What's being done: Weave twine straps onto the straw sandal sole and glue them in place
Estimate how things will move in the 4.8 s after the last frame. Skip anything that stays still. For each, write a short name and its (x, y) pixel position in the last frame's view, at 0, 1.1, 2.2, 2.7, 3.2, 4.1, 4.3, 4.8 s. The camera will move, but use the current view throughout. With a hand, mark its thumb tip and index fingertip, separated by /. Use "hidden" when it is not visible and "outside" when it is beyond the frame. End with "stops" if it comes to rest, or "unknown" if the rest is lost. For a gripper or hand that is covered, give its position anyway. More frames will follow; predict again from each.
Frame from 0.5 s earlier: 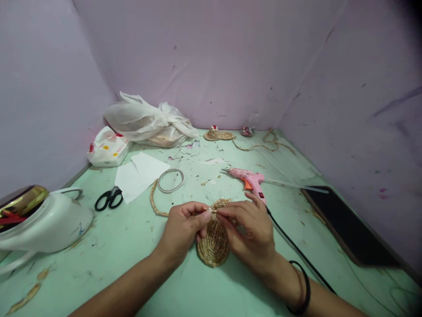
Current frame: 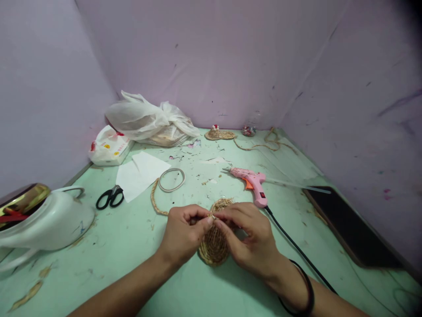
left hand: (216, 218)/(214, 222) (217, 219)/(210, 215) (214, 223)/(214, 233) (209, 226)/(213, 239) (213, 225)/(215, 234) (213, 228)/(209, 233) (217, 224)/(213, 230) (214, 224)/(217, 231)
right hand: (221, 221)/(215, 217) (219, 220)/(213, 222) (219, 226)/(213, 226) (217, 232)/(210, 235) (218, 227)/(211, 229) (220, 223)/(218, 229) (219, 223)/(218, 230) (216, 223)/(215, 232)

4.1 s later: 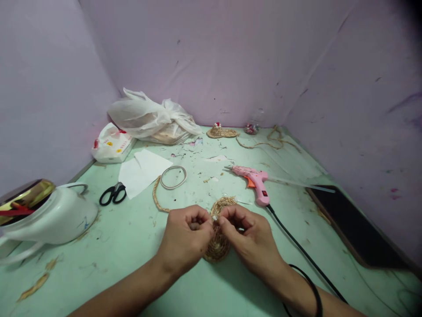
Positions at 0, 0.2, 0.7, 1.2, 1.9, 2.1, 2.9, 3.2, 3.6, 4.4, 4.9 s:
left hand: (214, 225)/(211, 230) (219, 221)/(215, 227) (215, 221)/(218, 228) (218, 220)/(220, 223) (216, 223)/(219, 219) (218, 224)/(219, 219) (217, 224)/(216, 208) (213, 224)/(213, 204) (215, 225)/(216, 233) (209, 232)/(211, 238) (212, 230)/(211, 234)
right hand: (221, 220)/(220, 226) (220, 220)/(219, 227) (217, 220)/(217, 229) (217, 220)/(217, 230) (216, 225)/(212, 229) (218, 223)/(214, 232) (217, 226)/(215, 232) (218, 224)/(218, 227) (218, 222)/(218, 224) (218, 230)/(218, 232) (223, 221)/(225, 224)

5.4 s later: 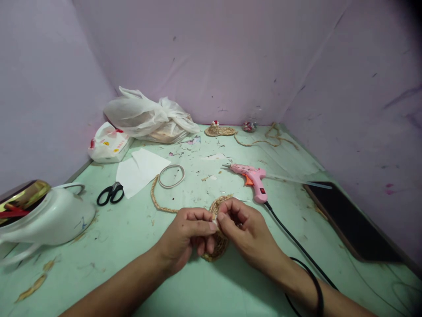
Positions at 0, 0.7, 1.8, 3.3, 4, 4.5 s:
left hand: (218, 227)/(219, 232) (220, 235)/(215, 240) (222, 249)/(217, 253) (214, 220)/(209, 228) (204, 200)/(199, 225) (206, 211)/(206, 226)
right hand: (218, 216)/(221, 221) (225, 216)/(231, 227) (233, 204)/(230, 205) (250, 189)/(248, 186) (219, 221)/(216, 222) (216, 224)/(214, 227)

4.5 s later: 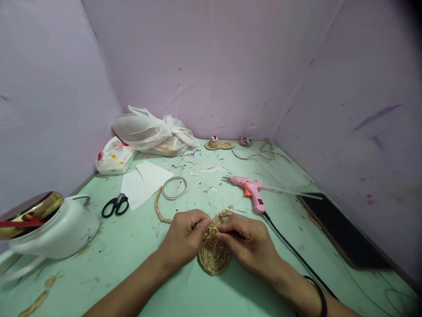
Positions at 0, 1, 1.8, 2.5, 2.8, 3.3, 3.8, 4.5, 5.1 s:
woven straw sandal sole with straps: (216, 243) (218, 241) (221, 241) (217, 232) (218, 232) (218, 233) (218, 233) (223, 239) (216, 235)
long braided twine piece: (160, 217) (160, 217) (177, 233) (157, 224) stops
left hand: (211, 221)/(211, 235) (203, 209)/(205, 222) (178, 208)/(177, 213) (204, 222)/(200, 220) (208, 217)/(209, 216) (208, 216)/(206, 218) (206, 217)/(205, 220) (208, 233)/(208, 232) (215, 220)/(220, 222)
right hand: (221, 233)/(219, 236) (225, 228)/(216, 225) (256, 234)/(251, 230) (229, 219)/(229, 211) (228, 213)/(226, 211) (228, 212)/(227, 213) (227, 212)/(227, 214) (239, 242)/(242, 223) (228, 215)/(223, 216)

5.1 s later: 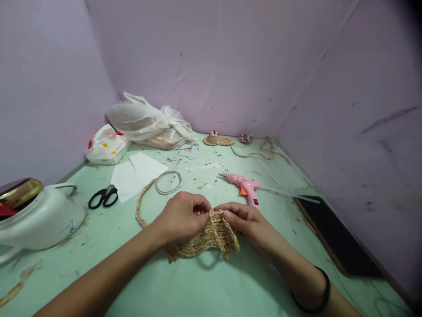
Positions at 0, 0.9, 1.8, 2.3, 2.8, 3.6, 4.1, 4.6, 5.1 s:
woven straw sandal sole with straps: (206, 234) (205, 238) (213, 218) (214, 213) (212, 212) (214, 212) (212, 214) (207, 215) (209, 216)
black-handled scissors: (104, 196) (104, 196) (112, 189) (110, 173) (109, 153) (201, 229) (200, 231) (197, 230) (200, 235)
left hand: (205, 218)/(211, 220) (203, 217)/(208, 218) (112, 196)/(107, 197) unknown
right hand: (219, 214)/(214, 214) (216, 220)/(213, 221) (227, 204)/(223, 207) (232, 198)/(224, 202) (231, 198)/(224, 200) (230, 198)/(222, 202) (226, 204)/(217, 200) (221, 206)/(220, 206) (223, 208)/(228, 211)

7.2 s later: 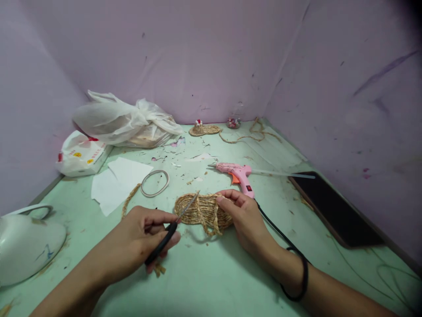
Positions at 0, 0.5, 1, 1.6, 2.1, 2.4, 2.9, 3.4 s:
black-handled scissors: (173, 227) (185, 233) (187, 234) (193, 232) (181, 228) (187, 229) (184, 230) (183, 236)
left hand: (183, 234)/(183, 239) (183, 245)/(193, 252) (181, 249)/(190, 249) (190, 248)/(196, 241) (176, 244)/(188, 234) (180, 246)/(193, 241) (179, 247)/(192, 244) (182, 252)/(189, 259)
right hand: (215, 198)/(216, 199) (215, 198)/(215, 199) (215, 201)/(215, 199) (210, 207)/(213, 199) (213, 206)/(214, 200) (213, 207)/(213, 201) (214, 202)/(213, 200) (214, 200)/(214, 202)

